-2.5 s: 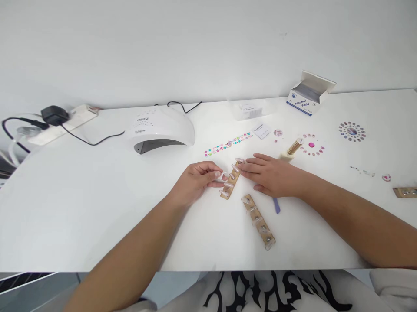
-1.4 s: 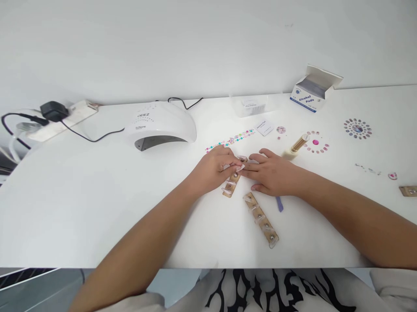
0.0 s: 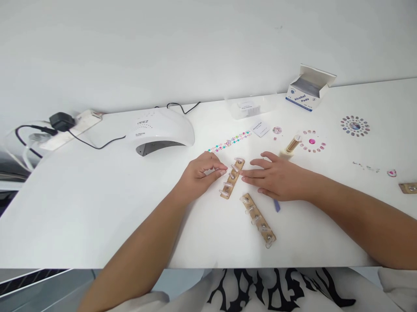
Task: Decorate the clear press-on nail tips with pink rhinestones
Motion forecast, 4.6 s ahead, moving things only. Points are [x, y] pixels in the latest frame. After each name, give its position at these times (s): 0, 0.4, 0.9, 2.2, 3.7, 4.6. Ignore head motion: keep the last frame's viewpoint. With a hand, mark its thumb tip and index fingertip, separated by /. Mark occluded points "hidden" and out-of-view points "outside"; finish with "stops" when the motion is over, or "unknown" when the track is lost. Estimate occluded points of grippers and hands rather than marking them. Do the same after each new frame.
small white alcohol wipe: [227, 170] [232, 176] [230, 177] [229, 174] [229, 185] [225, 186]
left hand: [225, 170]/[228, 171] [229, 174]/[232, 177] [226, 176]/[230, 178] [223, 173]/[227, 176] [224, 186]/[228, 192] [220, 184]/[224, 187]
right hand: [257, 189]/[245, 180] [249, 194]/[235, 184] [243, 191]/[230, 181] [244, 191]/[229, 181] [241, 199]/[229, 190] [242, 198]/[228, 189]

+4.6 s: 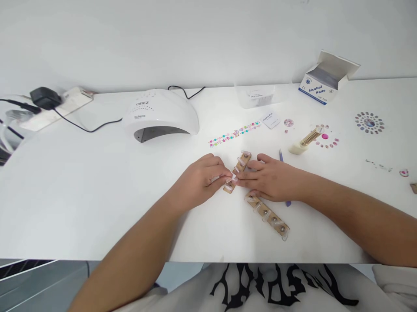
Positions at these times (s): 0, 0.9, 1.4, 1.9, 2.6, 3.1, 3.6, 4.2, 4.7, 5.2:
small white alcohol wipe: [233, 179] [230, 186] [230, 186] [226, 185] [219, 178] [216, 157] [210, 150] [233, 78] hidden hidden
left hand: [228, 176]/[232, 179] [227, 188]/[230, 193] [227, 186]/[230, 190] [221, 182]/[225, 187] [216, 177]/[219, 181] [213, 160]/[211, 158] [209, 153]/[204, 151] [233, 84]/[225, 78] unknown
right hand: [250, 192]/[235, 182] [255, 199]/[238, 190] [248, 203]/[231, 190] [246, 202]/[229, 188] [251, 191]/[230, 188] [255, 190]/[234, 191] [265, 189]/[273, 190] [315, 202]/[335, 206] [343, 180]/[374, 187] [332, 161]/[353, 168]

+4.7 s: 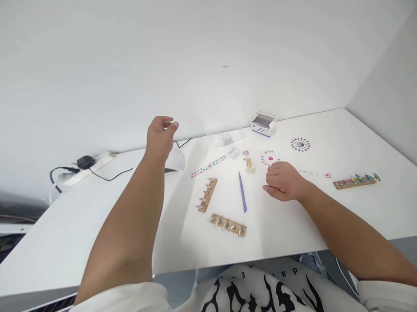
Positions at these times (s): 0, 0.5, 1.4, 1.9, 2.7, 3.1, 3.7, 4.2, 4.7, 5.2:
wooden stand with clear nail tips: [208, 195] [208, 195] [208, 195] [208, 195] [208, 195] [209, 195] [203, 183] [203, 183] [201, 183] [193, 185]
wooden stand with clear nail tips: [228, 224] [228, 224] [231, 213] [231, 212] [235, 218] stops
pale nail polish bottle with gold cap: [250, 165] [250, 165] [250, 165] [250, 165] [250, 165] [250, 165] [249, 166] [251, 162] [259, 138] [254, 132]
right hand: [264, 187]/[281, 187] [265, 175]/[279, 178] [261, 186]/[274, 187] [286, 151]/[288, 156] [288, 151]/[289, 151] [279, 159]/[278, 155] [247, 173]/[251, 167] [252, 167]/[257, 170] [260, 144]/[262, 147] [253, 140]/[256, 137]

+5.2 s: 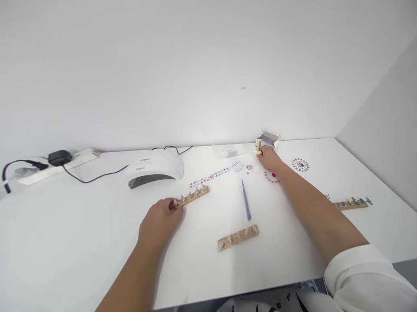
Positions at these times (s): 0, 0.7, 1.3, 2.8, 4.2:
small clear sheet with pink rhinestones: [250, 167] [250, 167] [250, 167] [249, 184] [228, 183]
left hand: [178, 209]/[177, 209] [176, 207]/[171, 195] [178, 205]/[174, 196] [242, 188]/[242, 193] [230, 188]/[225, 193]
right hand: [256, 155]/[259, 153] [262, 174]/[257, 166] [258, 182]/[258, 172] [256, 187]/[252, 183] [255, 192]/[242, 192]

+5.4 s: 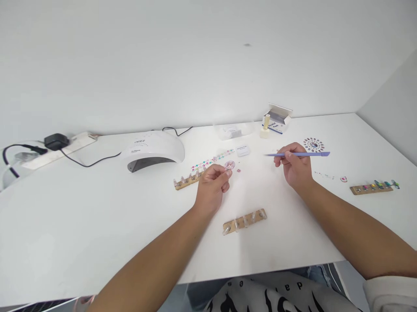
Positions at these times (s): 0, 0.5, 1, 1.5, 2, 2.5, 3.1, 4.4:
purple tweezers: [297, 154] [287, 167] [281, 178] [283, 174] [279, 175] [279, 176] [272, 185] [274, 184]
small clear sheet with pink rhinestones: [229, 166] [230, 165] [236, 176] [244, 182] [238, 184] stops
left hand: [233, 173]/[224, 175] [235, 173]/[232, 174] [246, 183]/[242, 183] [235, 178]/[233, 162] [245, 186]/[241, 186] [244, 184]/[243, 183] [245, 185]/[243, 182] [242, 184]/[244, 177]
right hand: [285, 152]/[283, 156] [284, 167]/[267, 168] [273, 181]/[260, 176] [272, 177]/[260, 174] [264, 174]/[262, 171] [272, 178]/[262, 180] [263, 192]/[252, 189] [262, 187]/[255, 186]

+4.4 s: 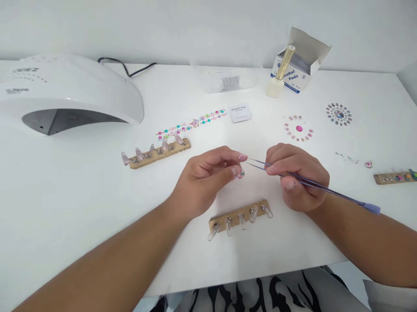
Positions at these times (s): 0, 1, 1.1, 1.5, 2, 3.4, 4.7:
purple tweezers: [311, 183] [308, 175] [307, 173] [305, 169] [305, 167] [304, 172] [305, 172]
right hand: [280, 183]/[267, 179] [279, 173]/[265, 172] [280, 170]/[266, 172] [281, 168]/[266, 171] [282, 166]/[266, 170] [281, 169]/[264, 172] [286, 169]/[266, 174]

